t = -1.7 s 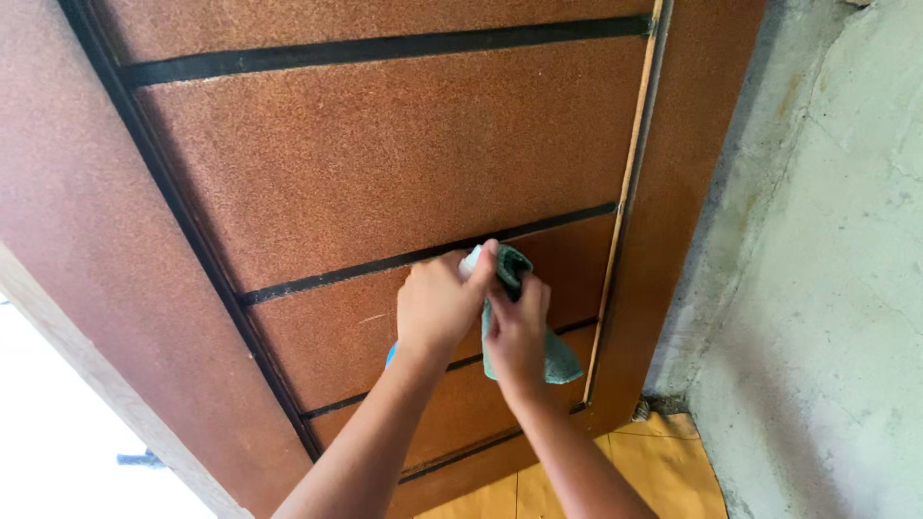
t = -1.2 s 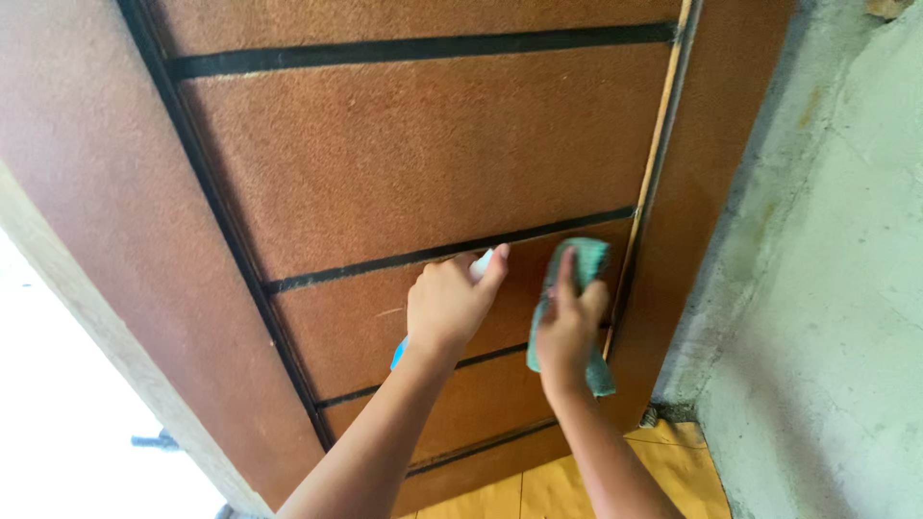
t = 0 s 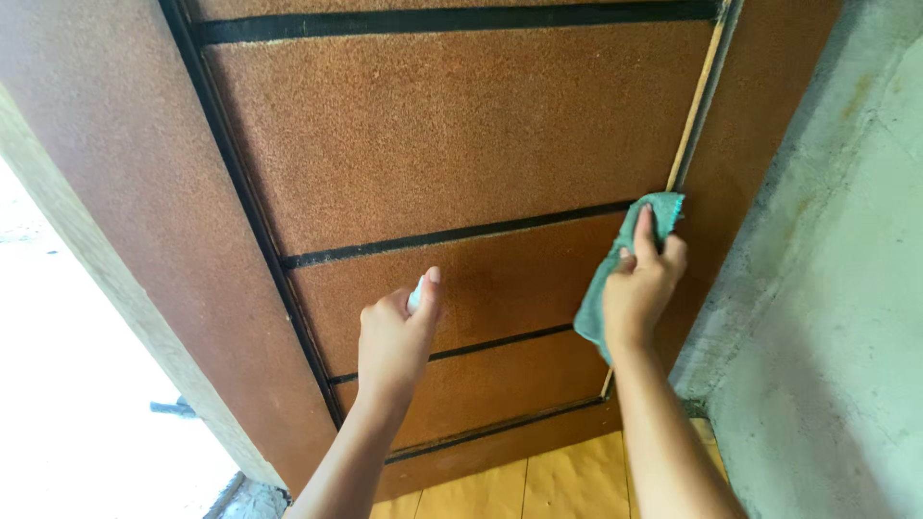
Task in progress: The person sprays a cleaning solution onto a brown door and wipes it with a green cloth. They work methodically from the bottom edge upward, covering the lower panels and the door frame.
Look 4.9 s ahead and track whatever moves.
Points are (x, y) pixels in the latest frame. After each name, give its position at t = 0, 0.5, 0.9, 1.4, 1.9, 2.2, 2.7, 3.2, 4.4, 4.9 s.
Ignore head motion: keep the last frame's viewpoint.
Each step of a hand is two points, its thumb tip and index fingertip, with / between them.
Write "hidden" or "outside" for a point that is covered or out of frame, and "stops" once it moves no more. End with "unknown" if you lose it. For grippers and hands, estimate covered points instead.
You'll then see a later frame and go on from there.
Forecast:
green cloth: (626, 268) (572, 271) (593, 267) (545, 275) (423, 285) (526, 277) (535, 259) (460, 259) (389, 336) (481, 343)
small blue spray bottle with white top: (405, 320) (374, 371) (371, 381) (339, 379) (326, 343) (392, 358) (398, 360) (320, 379) (288, 389) (299, 394)
left hand: (436, 275)/(423, 326) (381, 290)/(400, 339) (373, 292)/(395, 340) (328, 281)/(357, 305) (337, 291)/(354, 347) (420, 319)/(411, 366) (422, 328)/(419, 364) (303, 319)/(330, 356) (294, 351)/(301, 376) (307, 356)/(313, 381)
right hand: (628, 256)/(642, 209) (588, 270)/(566, 226) (577, 271)/(572, 221) (553, 276)/(529, 228) (419, 298)/(391, 263) (534, 278)/(517, 237) (523, 272)/(514, 230) (460, 285)/(435, 252) (363, 356)/(324, 328) (459, 331)/(490, 297)

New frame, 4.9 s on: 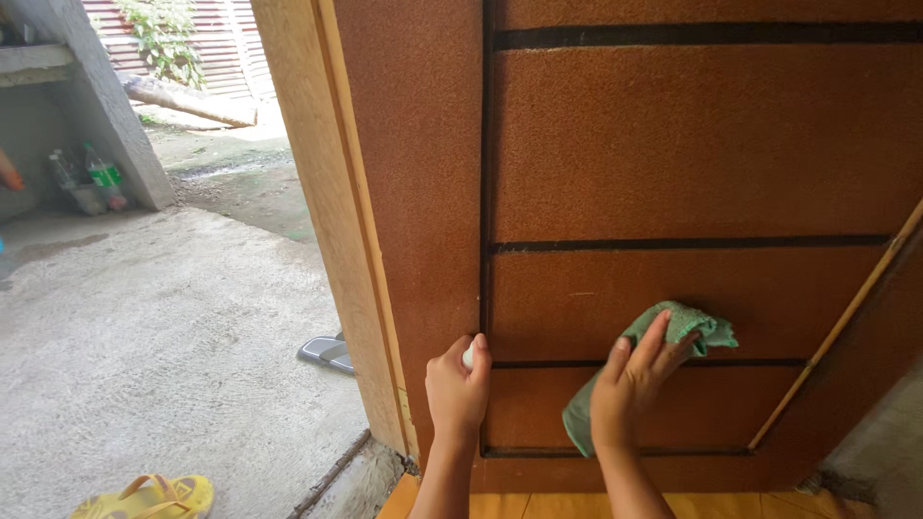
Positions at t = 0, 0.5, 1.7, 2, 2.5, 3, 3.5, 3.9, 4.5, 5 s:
green cloth: (646, 358) (543, 377) (581, 295) (537, 320) (547, 391) (699, 373) (589, 339) (728, 338) (771, 307) (744, 301)
small blue spray bottle with white top: (467, 369) (457, 364) (475, 361) (459, 365) (473, 371) (501, 370) (508, 365) (519, 367) (516, 348) (545, 374)
left hand: (481, 336)/(477, 361) (468, 327)/(468, 356) (483, 323)/(485, 355) (467, 329)/(472, 357) (481, 335)/(479, 362) (510, 335)/(507, 365) (516, 329)/(527, 354) (530, 330)/(542, 358) (522, 309)/(532, 326) (544, 303)/(556, 320)
right hand: (624, 341)/(661, 313) (520, 390)/(501, 358) (567, 297)/(556, 258) (516, 336)/(503, 306) (529, 409)/(506, 382) (699, 360)/(733, 324) (570, 355)/(553, 338) (721, 321)/(755, 284) (767, 305)/(783, 250) (753, 306)/(752, 257)

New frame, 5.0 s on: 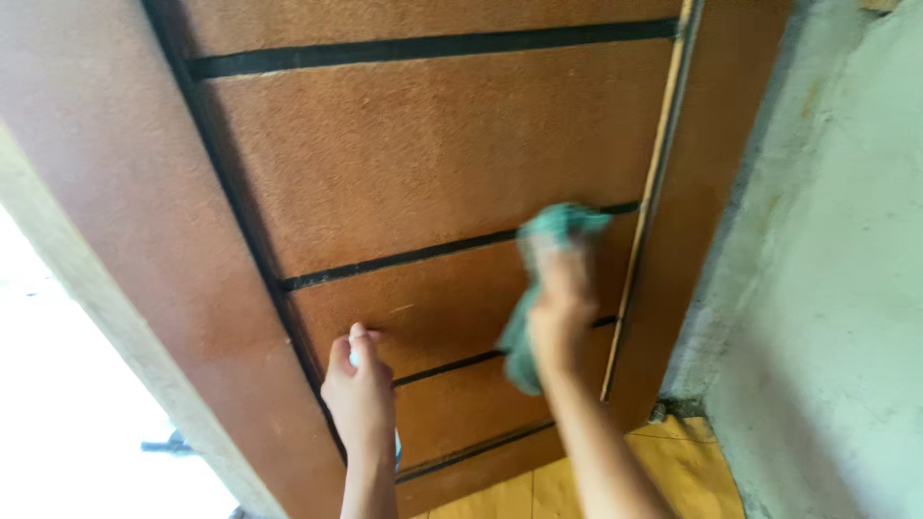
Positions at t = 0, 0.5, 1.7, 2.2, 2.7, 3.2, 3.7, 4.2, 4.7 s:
green cloth: (548, 281) (534, 283) (406, 399) (482, 354) (399, 448) (387, 485) (403, 482) (464, 477) (480, 479)
small blue spray bottle with white top: (375, 401) (360, 383) (293, 367) (288, 395) (324, 454) (333, 482) (325, 507) (355, 492) outside
left hand: (359, 329)/(382, 341) (361, 330)/(382, 344) (298, 326)/(315, 334) (299, 355)/(319, 368) (336, 418)/(343, 438) (342, 447)/(343, 464) (348, 445)/(350, 466) (369, 454)/(369, 480) (418, 460)/(410, 463)
right hand: (557, 283)/(544, 241) (508, 296)/(518, 256) (404, 422)/(372, 408) (472, 353)/(482, 306) (399, 479)/(374, 457) (389, 476)/(367, 451) (403, 497)/(384, 475) (453, 492)/(431, 470) (488, 474)/(469, 460)

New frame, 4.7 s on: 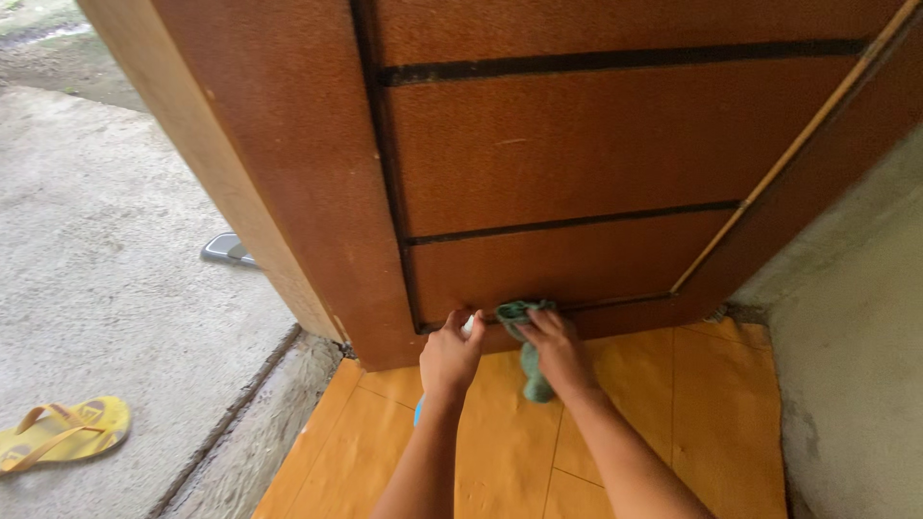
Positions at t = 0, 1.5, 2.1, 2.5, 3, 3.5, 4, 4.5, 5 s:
green cloth: (529, 342) (566, 344) (567, 349) (462, 368) (524, 366) (563, 366) (542, 368) (558, 344) (561, 336)
small blue spray bottle with white top: (441, 373) (481, 411) (448, 412) (424, 404) (432, 390) (442, 410) (462, 407) (457, 368) (433, 368)
left hand: (480, 314)/(467, 315) (528, 364)/(515, 389) (515, 366)/(503, 388) (462, 348)/(454, 376) (459, 347)/(451, 374) (491, 354)/(480, 390) (508, 353)/(500, 386) (470, 344)/(468, 373) (445, 343)/(443, 371)
right hand: (538, 339)/(521, 323) (578, 330)/(603, 313) (590, 330)/(607, 321) (479, 352)/(484, 351) (538, 342)/(549, 341) (582, 335)/(590, 332) (557, 352)/(557, 343) (546, 335)/(577, 334) (559, 321)/(590, 318)

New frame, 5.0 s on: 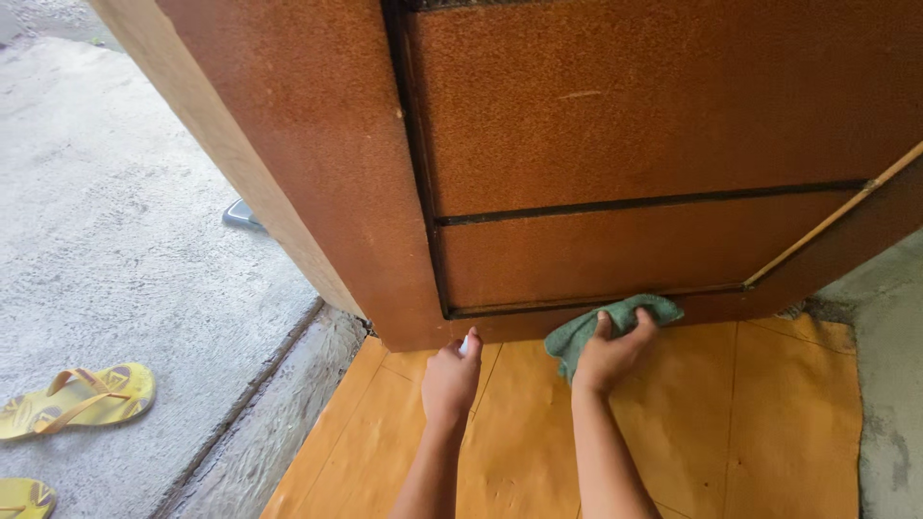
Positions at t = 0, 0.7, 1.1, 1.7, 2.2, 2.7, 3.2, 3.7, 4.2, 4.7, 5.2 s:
green cloth: (606, 329) (495, 363) (467, 373) (468, 388) (409, 306) (411, 367) (402, 325) (361, 226) (428, 283) (454, 297) (474, 316)
small blue spray bottle with white top: (460, 358) (425, 358) (401, 370) (387, 355) (360, 336) (345, 341) (319, 318) (339, 321) (344, 303) (385, 297) (414, 328)
left hand: (474, 332)/(471, 360) (433, 330)/(436, 354) (410, 341)/(413, 361) (390, 327)/(399, 351) (360, 304)/(374, 322) (341, 307)/(361, 325) (311, 280)/(344, 306) (331, 280)/(368, 306) (332, 258)/(375, 285) (378, 256)/(416, 288) (406, 292)/(439, 321)
right hand: (604, 312)/(642, 311) (511, 343)/(507, 330) (463, 355)/(472, 341) (465, 358)/(459, 343) (400, 301)/(395, 278) (397, 348)/(390, 337) (392, 326)/(363, 306) (370, 230)/(320, 203) (422, 280)/(399, 273) (454, 296)/(422, 268) (460, 340)/(447, 323)

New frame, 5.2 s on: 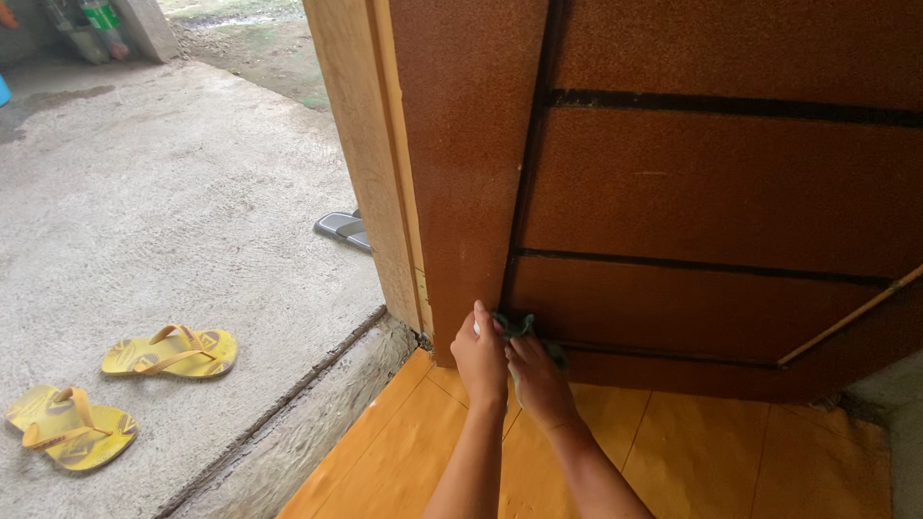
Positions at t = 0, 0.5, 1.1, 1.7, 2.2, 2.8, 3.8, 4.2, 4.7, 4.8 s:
green cloth: (526, 339) (589, 362) (616, 319) (740, 328) (647, 301) (715, 317) (555, 306) (540, 307) (555, 238) (562, 194)
small blue spray bottle with white top: (477, 336) (508, 347) (539, 327) (542, 357) (573, 357) (557, 324) (421, 288) hidden hidden hidden
left hand: (478, 305)/(498, 335) (516, 315)/(524, 345) (549, 294)/(566, 322) (538, 282)/(558, 311) (572, 275)/(594, 306) (577, 295)/(577, 333) (563, 291)/(503, 315) (513, 265)/(453, 294) (528, 231)/(470, 263) (526, 231)/(467, 264)
right hand: (511, 358)/(502, 340) (597, 372)/(576, 346) (594, 330)/(605, 307) (758, 310)/(810, 297) (663, 313)/(654, 274) (713, 319)/(734, 279) (542, 315)/(530, 289) (540, 308)/(522, 277) (568, 232)/(549, 187) (577, 195)/(561, 144)

